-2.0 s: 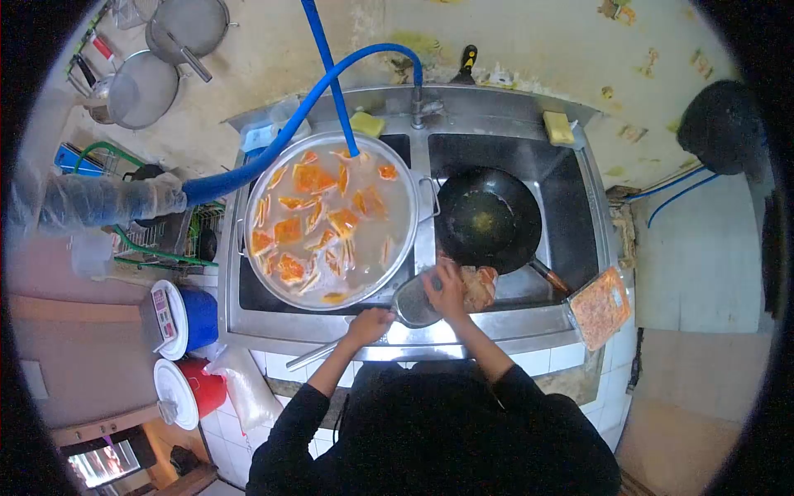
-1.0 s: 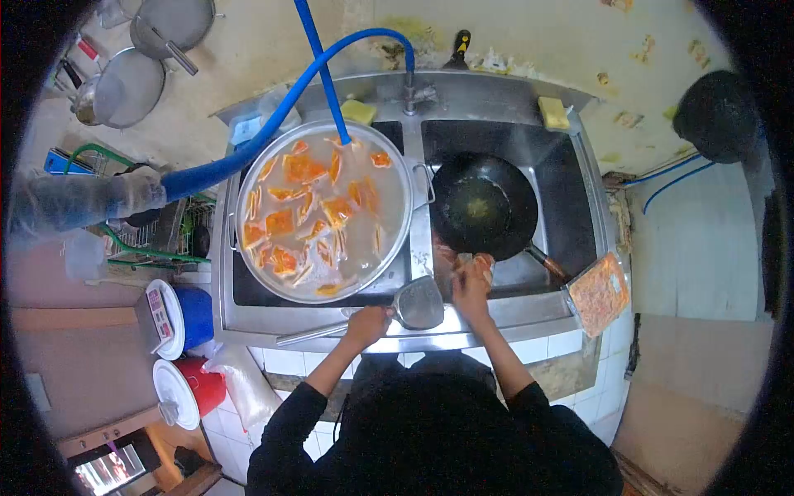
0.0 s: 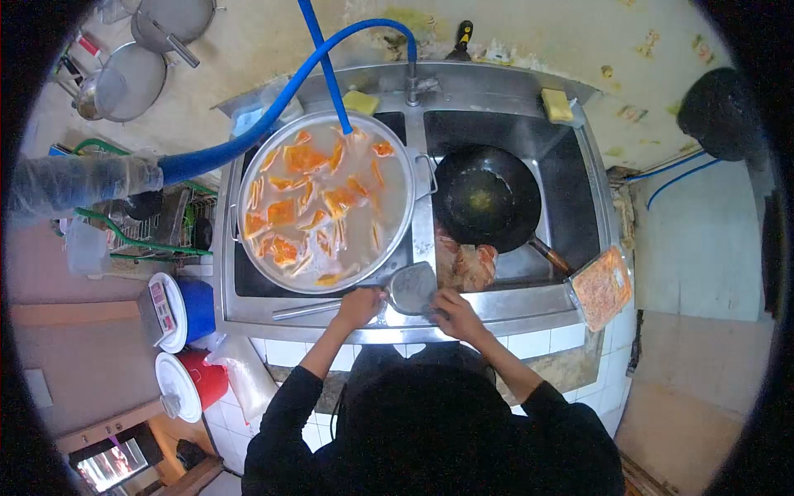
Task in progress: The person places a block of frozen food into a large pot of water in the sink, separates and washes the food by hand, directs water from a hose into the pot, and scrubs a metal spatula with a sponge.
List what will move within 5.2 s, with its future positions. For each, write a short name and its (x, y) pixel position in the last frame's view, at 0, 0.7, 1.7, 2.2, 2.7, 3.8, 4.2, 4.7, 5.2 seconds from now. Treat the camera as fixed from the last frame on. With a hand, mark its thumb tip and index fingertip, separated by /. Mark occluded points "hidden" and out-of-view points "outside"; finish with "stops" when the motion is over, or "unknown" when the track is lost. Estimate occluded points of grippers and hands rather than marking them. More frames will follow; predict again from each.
metal spatula: (411, 289) (412, 281) (417, 285) (405, 264) (418, 281) (244, 191) (224, 186) (238, 173) (233, 160)
steel wool scrubber: (434, 310) (447, 301) (435, 238) (436, 232) (422, 257) (372, 298) hidden hidden hidden
yellow-green sponge: (360, 102) (360, 102) (360, 102) (360, 102) (360, 102) (360, 102) (359, 91) (300, 113) (231, 147)
left hand: (383, 296)/(377, 298) (384, 291)/(383, 290) (387, 298)/(387, 295) (377, 282)/(370, 289) (395, 278)/(395, 280) (256, 221)/(259, 214) (225, 211)/(230, 214) (240, 196)/(245, 190) (234, 171)/(246, 170)
right hand: (433, 318)/(432, 303) (447, 308)/(446, 298) (437, 237)/(441, 230) (446, 227)/(455, 222) (417, 256)/(421, 247) (302, 142)/(310, 137) (350, 103)/(374, 85) (234, 118)/(226, 106) (235, 139)/(233, 132)

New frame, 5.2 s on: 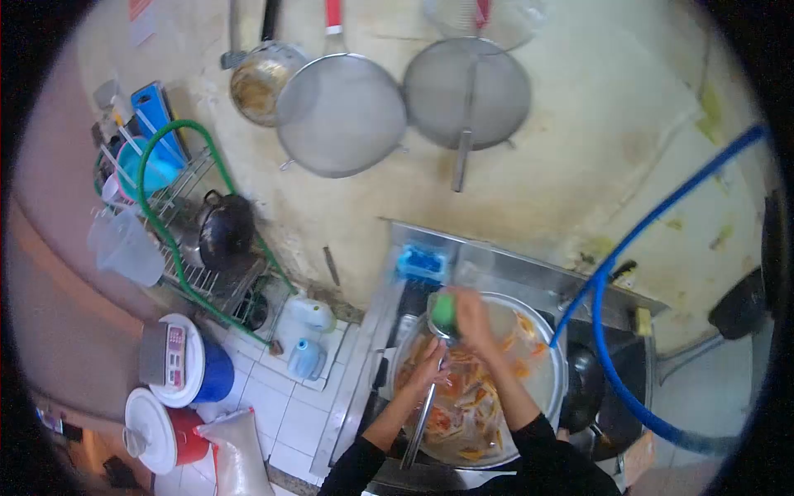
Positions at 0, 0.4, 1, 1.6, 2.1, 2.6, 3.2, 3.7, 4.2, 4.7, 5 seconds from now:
metal spatula: (442, 325) (485, 335) (518, 317) (529, 312) (493, 290) (443, 250) (415, 319) (448, 326) (498, 328) (484, 332) (489, 333)
yellow-green sponge: (443, 309) (492, 334) (553, 298) (532, 282) (504, 314) (473, 375) (425, 254) stops
blue water hose: (651, 217) (651, 217) (651, 217) (651, 217) (651, 217) (651, 217) (651, 217) (651, 217) (680, 255) (642, 209) (641, 209)
left hand: (444, 340)/(452, 343) (484, 350)/(489, 348) (511, 345)/(512, 346) (507, 336)/(509, 347) (476, 310)/(475, 303) (438, 263)/(461, 287) (424, 337)/(434, 346) (453, 344)/(459, 359) (493, 341)/(505, 350) (492, 346)/(499, 340) (497, 351)/(504, 344)
right hand: (455, 304)/(450, 291) (480, 350)/(495, 329) (550, 288)/(545, 287) (548, 275)/(532, 284) (509, 312)/(501, 314) (488, 360)/(479, 362) (439, 263)/(451, 242) (530, 334)/(525, 335) (542, 327)/(536, 328) (502, 288)/(500, 291) (493, 290)/(490, 298)

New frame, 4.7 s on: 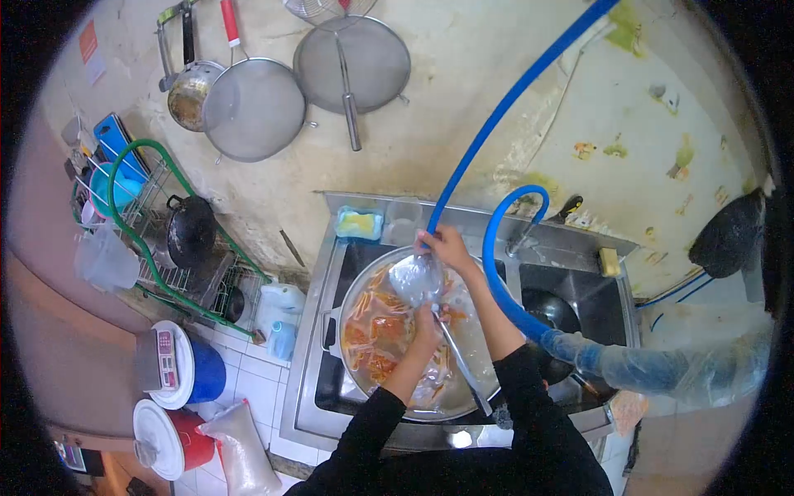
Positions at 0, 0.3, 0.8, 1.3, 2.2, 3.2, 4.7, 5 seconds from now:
metal spatula: (418, 281) (423, 282) (415, 265) (424, 248) (437, 259) (402, 243) (410, 251) (415, 260)
blue water hose: (499, 112) (495, 111) (489, 118) (510, 118) (536, 139) (541, 145) (521, 152) (516, 143)
left hand: (428, 294)/(435, 288) (434, 299)/(442, 292) (430, 277)/(438, 278) (435, 261)/(445, 267) (435, 268)/(455, 288) (432, 257)/(436, 256) (394, 264)/(420, 269) (404, 263)/(428, 274)
right hand: (420, 233)/(423, 238) (412, 237)/(414, 245) (427, 257)/(430, 263) (447, 255)/(445, 258) (443, 214)/(438, 220) (455, 297)/(452, 293) (448, 280)/(441, 288) (427, 267)/(423, 280)

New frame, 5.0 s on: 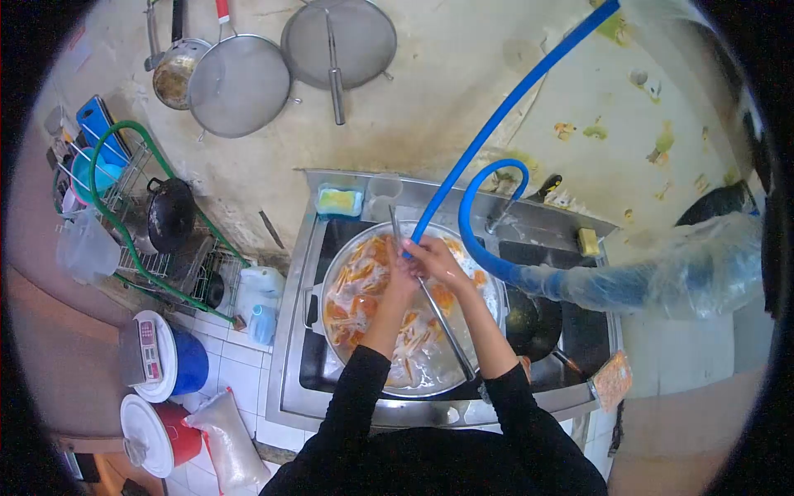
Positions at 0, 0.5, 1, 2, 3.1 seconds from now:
metal spatula: (397, 233) (406, 241) (388, 232) (358, 211) (397, 264)
blue water hose: (499, 115) (509, 107) (498, 117) (511, 135) (525, 113)
left hand: (386, 236)/(409, 246) (398, 245)/(425, 248) (377, 237)/(407, 238) (359, 216)/(388, 210) (420, 261)/(393, 258)
right hand: (410, 237)/(406, 251) (406, 195)/(402, 207) (417, 235)/(411, 244) (451, 274)/(450, 285) (454, 329)/(456, 337)

